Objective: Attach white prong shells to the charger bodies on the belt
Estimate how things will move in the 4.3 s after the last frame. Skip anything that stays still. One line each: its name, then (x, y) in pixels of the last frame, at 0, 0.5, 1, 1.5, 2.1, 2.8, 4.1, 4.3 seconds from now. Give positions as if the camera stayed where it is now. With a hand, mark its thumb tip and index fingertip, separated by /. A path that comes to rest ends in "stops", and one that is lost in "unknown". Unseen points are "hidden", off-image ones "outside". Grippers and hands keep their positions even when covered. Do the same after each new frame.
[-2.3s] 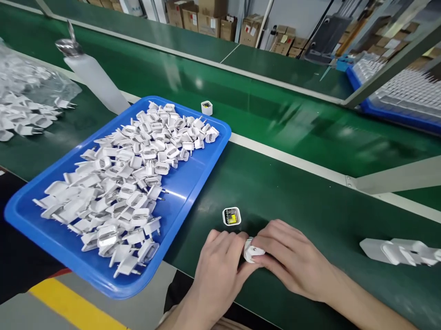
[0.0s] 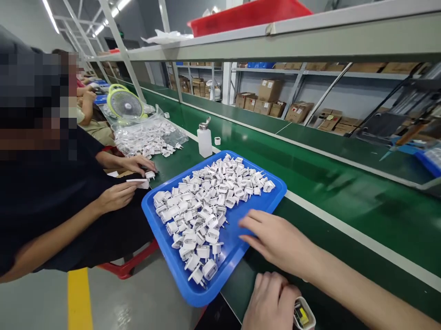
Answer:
white charger body: (303, 314) (304, 315) (305, 315) (302, 315) (294, 322) (293, 323) outside outside
white prong shell: hidden hidden hidden (271, 231) outside outside outside outside
left hand: (299, 317)/(297, 299) (299, 315)/(304, 285) (303, 318)/(308, 296) (305, 312)/(305, 298) (304, 321)/(301, 298) (306, 324)/(310, 314) (306, 318)/(310, 311) (306, 318)/(310, 310)
right hand: (245, 234)/(244, 233) (224, 225)/(217, 217) (224, 219)/(217, 211) (282, 240)/(283, 232) outside/(316, 313) (328, 329)/(308, 311) (327, 320)/(314, 317) (324, 321)/(311, 314)

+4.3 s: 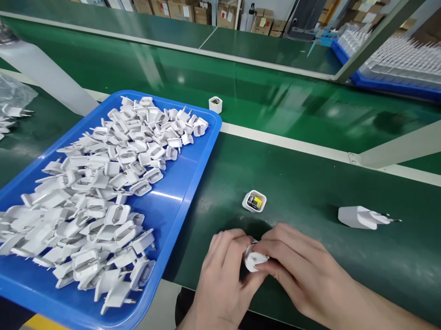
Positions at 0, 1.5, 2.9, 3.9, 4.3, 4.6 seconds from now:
white charger body: (250, 258) (340, 229) (340, 229) (340, 229) (340, 229) hidden
white prong shell: (258, 260) (361, 234) (361, 234) (361, 234) hidden hidden
white charger body: (254, 202) (251, 229) (260, 254) (268, 268) (270, 274) (268, 270)
white prong shell: hidden hidden (279, 250) (283, 280) (281, 279) (279, 279)
white charger body: (216, 105) (259, 115) (236, 214) stops
left hand: (253, 253)/(254, 246) (239, 241)/(248, 222) (249, 261)/(252, 252) (255, 253)/(255, 243) (252, 252)/(255, 241) (256, 252)/(255, 241)
right hand: (265, 256)/(253, 258) (253, 110)/(254, 96) (271, 281)/(258, 267) (278, 272)/(272, 250) unknown

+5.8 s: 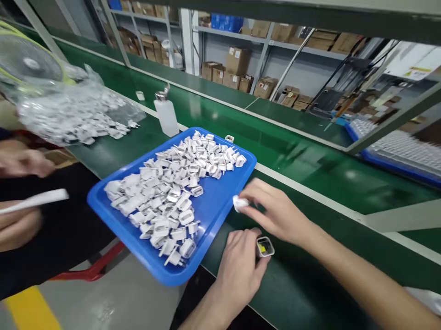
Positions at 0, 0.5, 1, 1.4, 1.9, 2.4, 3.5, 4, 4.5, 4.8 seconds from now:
white charger body: (265, 247) (263, 262) (267, 269) (264, 275) (262, 264) (405, 301) stops
white prong shell: (240, 203) (275, 261) (275, 274) (270, 285) (268, 268) (434, 311) stops
white charger body: (229, 138) (229, 138) (229, 138) (229, 138) (229, 138) (229, 138) (267, 243) (267, 248) stops
white prong shell: hidden hidden hidden hidden hidden hidden hidden (209, 189) (272, 247) (274, 248)
left hand: (260, 252)/(264, 237) (263, 253)/(269, 237) (269, 253)/(268, 255) (271, 252)/(269, 251) (271, 257)/(267, 258) (269, 256)/(270, 251) (263, 253)/(267, 236) (269, 255)/(264, 243) (274, 254)/(268, 248) (277, 254)/(270, 245)
right hand: (239, 206)/(238, 204) (277, 245)/(276, 244) (279, 249)/(280, 246) (280, 255)/(276, 251) (285, 251)/(282, 262) unknown

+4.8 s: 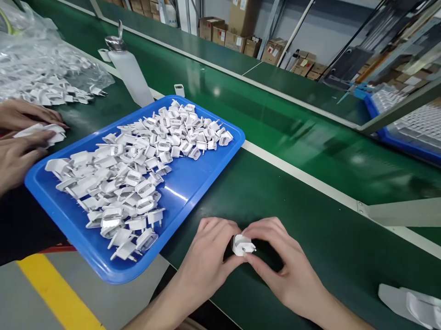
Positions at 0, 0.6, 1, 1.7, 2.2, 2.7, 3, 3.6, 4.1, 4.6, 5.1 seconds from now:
white charger body: (237, 245) (236, 248) (235, 247) (243, 254) (241, 254) (244, 253) (246, 250) (245, 254) stops
white prong shell: (245, 246) (244, 251) (243, 248) (281, 267) (255, 258) (263, 253) (261, 250) (254, 254) (256, 248) (250, 254) (254, 249)
left hand: (250, 251)/(243, 239) (249, 253)/(243, 242) (249, 252)/(241, 246) (246, 266)/(242, 254) (246, 264)/(242, 250) (250, 261)/(246, 246) (253, 259)/(250, 246) (249, 255)/(247, 248) (251, 259)/(245, 247) (248, 254)/(248, 246) (247, 255)/(246, 246)
right hand: (250, 249)/(246, 238) (248, 247)/(243, 248) (246, 245)/(246, 259) (274, 264)/(274, 258) (256, 255)/(255, 251) (266, 252)/(261, 249) (264, 252)/(256, 246) (261, 252)/(251, 252) (257, 247)/(250, 245) (259, 252)/(251, 261) (266, 252)/(254, 262)

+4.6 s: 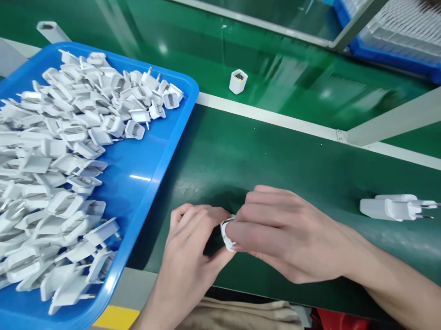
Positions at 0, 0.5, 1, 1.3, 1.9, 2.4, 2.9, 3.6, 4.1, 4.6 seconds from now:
white prong shell: (232, 237) (236, 229) (238, 222) (239, 221) (240, 220) (240, 219) (233, 220) (237, 228) (266, 191) (240, 234)
right hand: (242, 233)/(236, 243) (249, 230)/(239, 243) (256, 228)/(240, 241) (256, 227)/(241, 241) (258, 229)/(244, 242) (258, 228)/(243, 240) (242, 230)/(238, 239) (235, 243)/(238, 246) (262, 196)/(262, 184) (238, 246)/(247, 232)

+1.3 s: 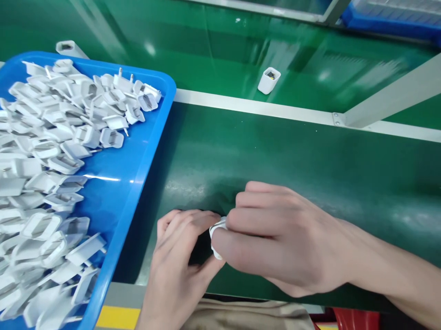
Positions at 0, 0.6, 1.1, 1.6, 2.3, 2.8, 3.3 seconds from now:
white prong shell: (220, 229) (222, 227) (222, 226) (218, 226) (221, 236) (246, 194) (223, 244)
right hand: (236, 236)/(225, 251) (240, 237)/(229, 251) (240, 237)/(228, 249) (226, 237)/(225, 246) (217, 254)/(224, 255) (240, 201)/(243, 185) (218, 259)/(233, 238)

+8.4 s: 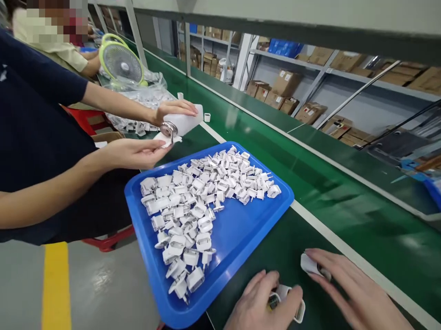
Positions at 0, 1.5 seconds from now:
white charger body: (295, 307) outside
white charger body: (311, 266) (313, 279)
left hand: (272, 299)/(293, 288) outside
right hand: (326, 276)/(309, 256) outside

